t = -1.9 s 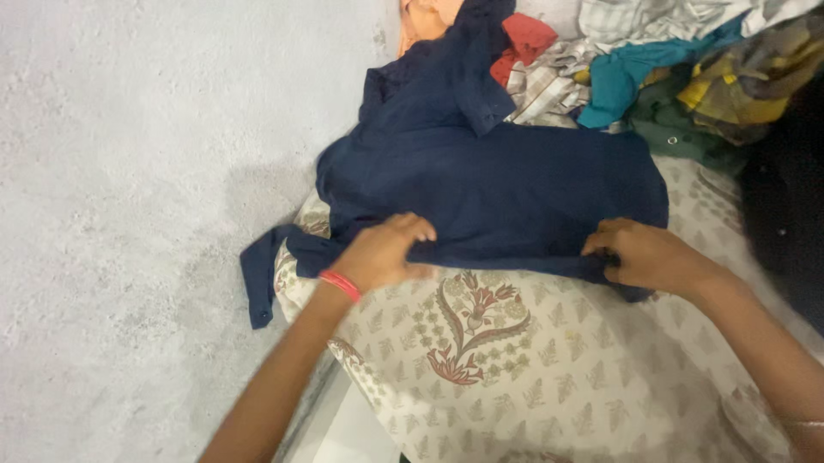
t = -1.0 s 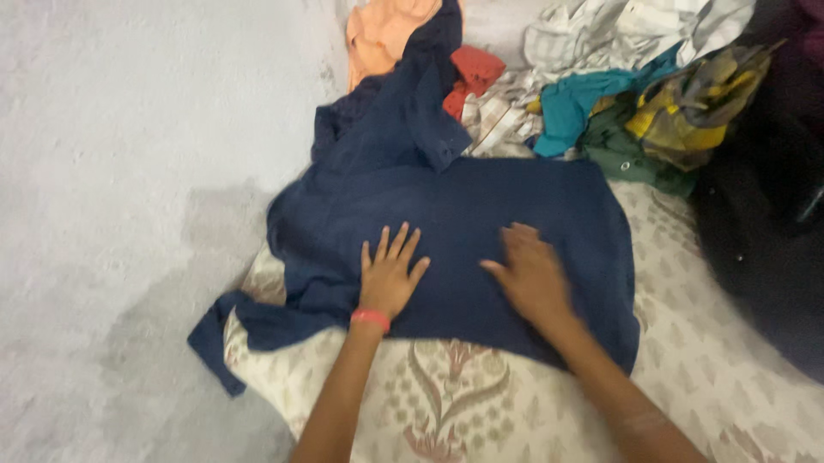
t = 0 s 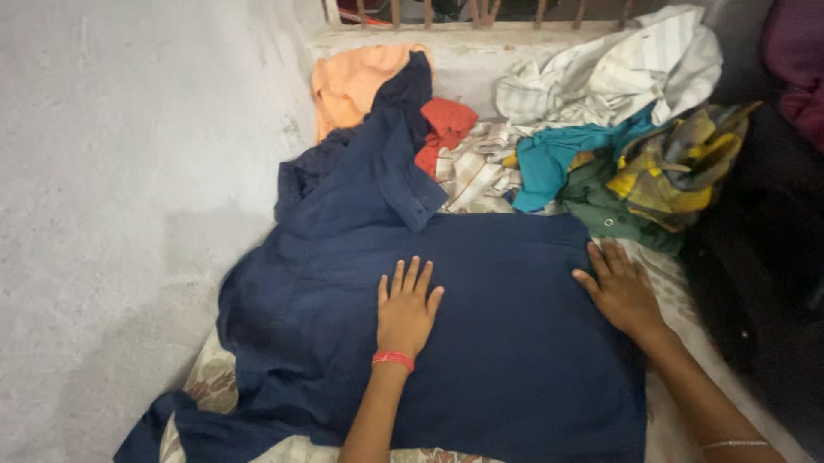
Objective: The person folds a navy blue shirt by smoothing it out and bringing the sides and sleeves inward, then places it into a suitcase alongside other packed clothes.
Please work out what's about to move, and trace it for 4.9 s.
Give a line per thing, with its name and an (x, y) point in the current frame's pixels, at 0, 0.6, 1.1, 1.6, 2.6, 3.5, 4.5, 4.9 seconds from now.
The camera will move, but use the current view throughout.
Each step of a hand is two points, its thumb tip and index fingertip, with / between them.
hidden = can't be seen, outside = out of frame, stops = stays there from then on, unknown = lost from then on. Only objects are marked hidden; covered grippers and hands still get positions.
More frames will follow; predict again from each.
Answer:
navy blue long-sleeved shirt: (444, 328) (438, 323) (437, 329) (433, 323) (433, 323) (435, 312) (430, 344) (433, 347)
left hand: (441, 288)/(427, 262) (230, 340)/(214, 319) (244, 370)/(195, 369) (330, 299)/(308, 275) (372, 233)/(362, 211) (399, 203)/(407, 190) (360, 273)/(370, 257) (368, 275)/(373, 263)
right hand: (577, 274)/(596, 243) (344, 339)/(362, 291) (337, 355)/(352, 307) (339, 356)/(347, 309) (400, 248)/(406, 220) (476, 224)/(483, 206) (546, 287)/(539, 278) (559, 303)/(548, 291)

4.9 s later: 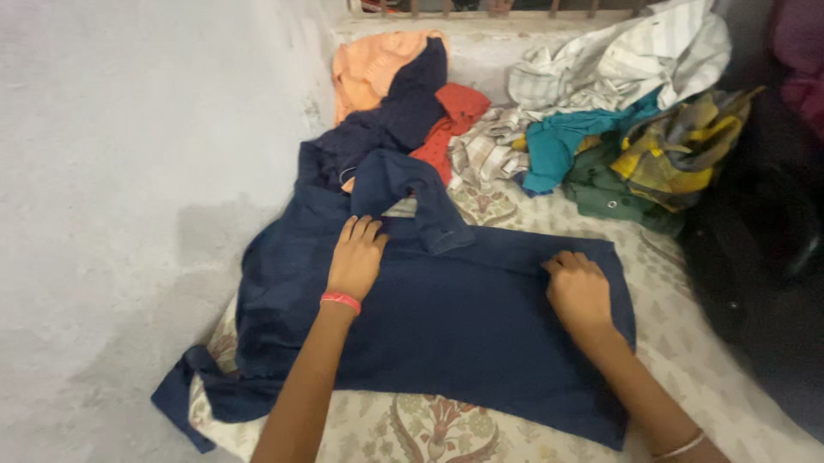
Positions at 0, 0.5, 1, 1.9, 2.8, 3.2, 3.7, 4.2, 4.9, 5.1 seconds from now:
navy blue long-sleeved shirt: (438, 315) (428, 315) (434, 317) (455, 310) (451, 313) (444, 301) (443, 317) stops
left hand: (380, 247)/(384, 236) (411, 233)/(398, 211) (403, 232)/(399, 213) (276, 226)/(300, 240) (293, 224)/(299, 203) (321, 216)/(307, 198) (332, 221)/(314, 201) (367, 238)/(351, 214) (422, 250)/(414, 225) (473, 259)/(466, 231)
right hand: (554, 276)/(545, 265) (480, 249)/(509, 225) (530, 257)/(557, 231) (371, 267)/(358, 254) (350, 277)/(355, 244) (348, 276)/(355, 245) (349, 276)/(360, 242) (359, 272)/(371, 241) (539, 264)/(549, 255) (460, 265)/(480, 240)

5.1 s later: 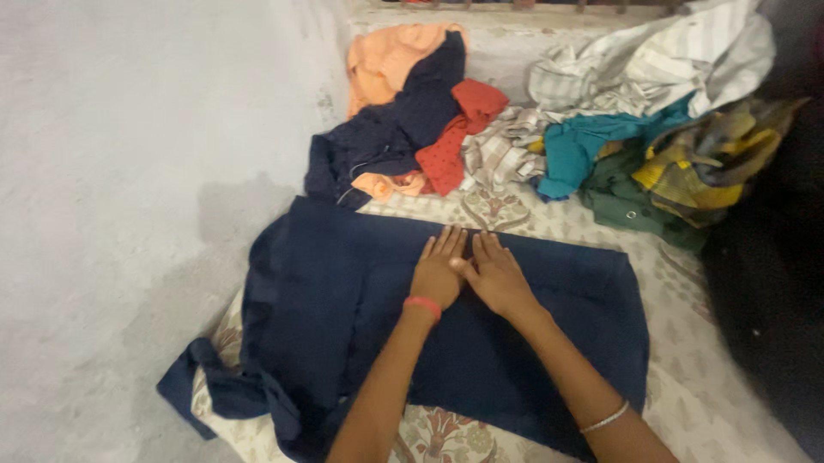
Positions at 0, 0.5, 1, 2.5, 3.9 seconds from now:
navy blue long-sleeved shirt: (451, 322) (451, 322) (446, 318) (431, 310) (427, 308)
left hand: (473, 255)/(466, 227) (443, 256)/(436, 234) (286, 271)/(295, 265) (330, 221)/(330, 218) (545, 280)/(525, 230)
right hand: (459, 261)/(480, 236) (544, 278)/(582, 249) (358, 403)/(315, 406) (533, 267)/(531, 254) (557, 291)/(595, 218)

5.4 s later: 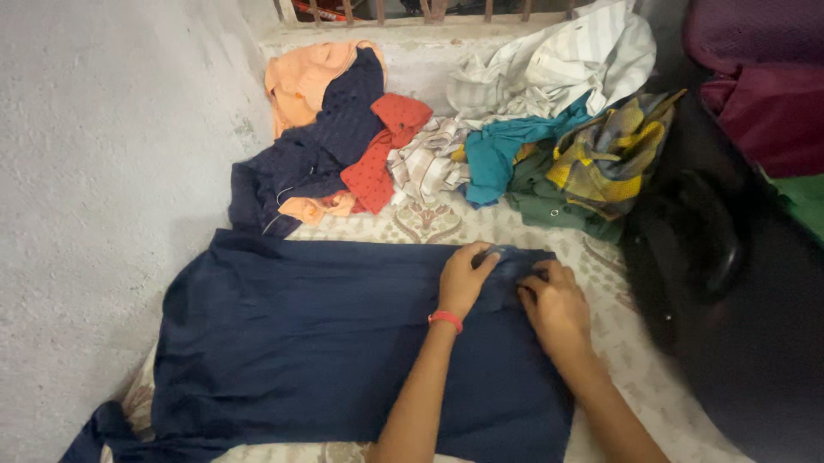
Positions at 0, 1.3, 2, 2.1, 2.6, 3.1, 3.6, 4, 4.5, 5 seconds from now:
left hand: (497, 255)/(491, 250) (490, 255)/(487, 250) (490, 259)/(491, 251) (491, 258)/(492, 251) (494, 257)/(490, 254) (497, 257)/(493, 254) (495, 258)/(495, 243) (496, 254)/(492, 250) (507, 263)/(502, 260) (478, 285)/(478, 262)
right hand: (522, 292)/(523, 282) (502, 261)/(503, 253) (502, 263)/(508, 254) (500, 265)/(508, 254) (503, 259)/(510, 248) (505, 262)/(515, 257) (505, 263)/(515, 256) (511, 253)/(517, 243) (533, 252)/(533, 280) (530, 271)/(545, 259)

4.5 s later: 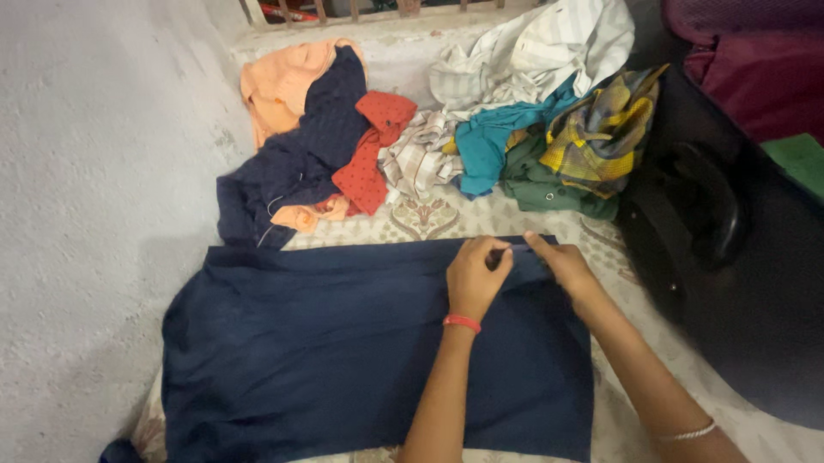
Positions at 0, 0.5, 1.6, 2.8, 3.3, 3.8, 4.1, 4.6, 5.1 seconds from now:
navy blue long-sleeved shirt: (380, 345) (383, 347) (366, 346) (366, 346) (366, 346) (371, 357) (379, 336) (373, 316) (375, 311)
left hand: (509, 251)/(503, 248) (482, 276)/(480, 253) (251, 283)/(227, 264) (316, 318)/(296, 288) (334, 372)/(332, 358) outside/(290, 454) (257, 440)/(260, 424) (278, 343)/(275, 342) (490, 396)/(479, 352)
right hand: (531, 238)/(533, 265) (530, 257)/(543, 243) (282, 329)/(288, 287) (301, 332)/(304, 291) (520, 372)/(517, 324) outside/(479, 443) (535, 416)/(513, 397) (523, 313)/(526, 300) (534, 311)/(543, 273)

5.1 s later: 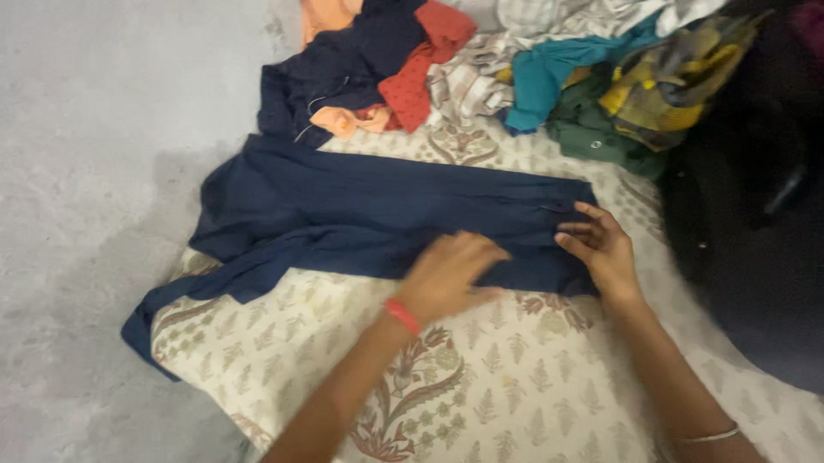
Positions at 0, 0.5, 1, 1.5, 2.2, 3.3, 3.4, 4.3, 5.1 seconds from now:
left hand: (504, 297)/(502, 260) (542, 274)/(533, 268) (535, 247)/(530, 246) (535, 249)/(536, 242) (561, 280)/(565, 267) (312, 234)/(308, 228) (301, 221)/(299, 219) (383, 256)/(378, 223) (428, 269)/(429, 233)
right hand: (559, 238)/(575, 204) (561, 289)/(572, 281) (576, 259)/(588, 250) (605, 258)/(605, 258) (631, 244)/(633, 215) (461, 246)/(466, 237) (464, 247)/(471, 241) (433, 292)/(441, 238) (501, 295)/(513, 247)

